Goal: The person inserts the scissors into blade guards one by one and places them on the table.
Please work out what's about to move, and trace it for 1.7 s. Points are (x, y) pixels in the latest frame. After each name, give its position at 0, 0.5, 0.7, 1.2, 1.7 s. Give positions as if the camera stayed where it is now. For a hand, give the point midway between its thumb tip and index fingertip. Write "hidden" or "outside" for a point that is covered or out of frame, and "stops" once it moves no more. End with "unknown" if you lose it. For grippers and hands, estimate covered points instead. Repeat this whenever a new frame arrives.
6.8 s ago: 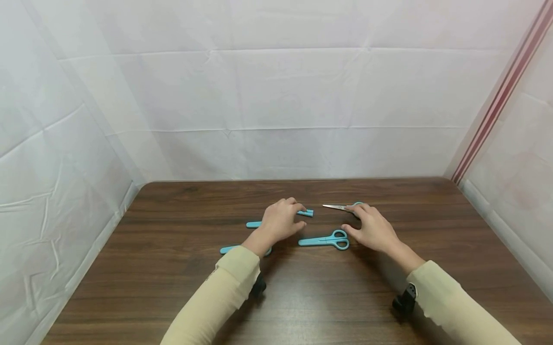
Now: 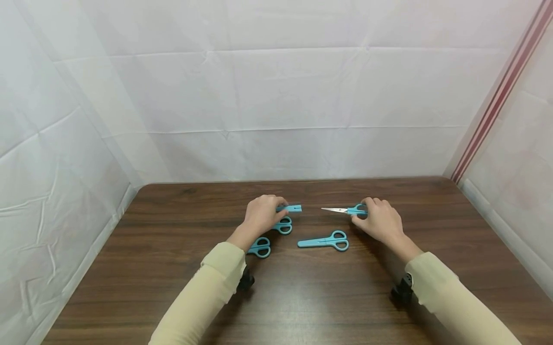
blue-handled scissors: (348, 211) (346, 213) (345, 214) (341, 217) (334, 217)
blue blade guard: (290, 209) (287, 211) (284, 214) (278, 216) (275, 219)
left hand: (283, 207) (279, 211) (277, 213) (272, 215) (268, 218)
right hand: (349, 208) (347, 210) (346, 212) (342, 213) (335, 213)

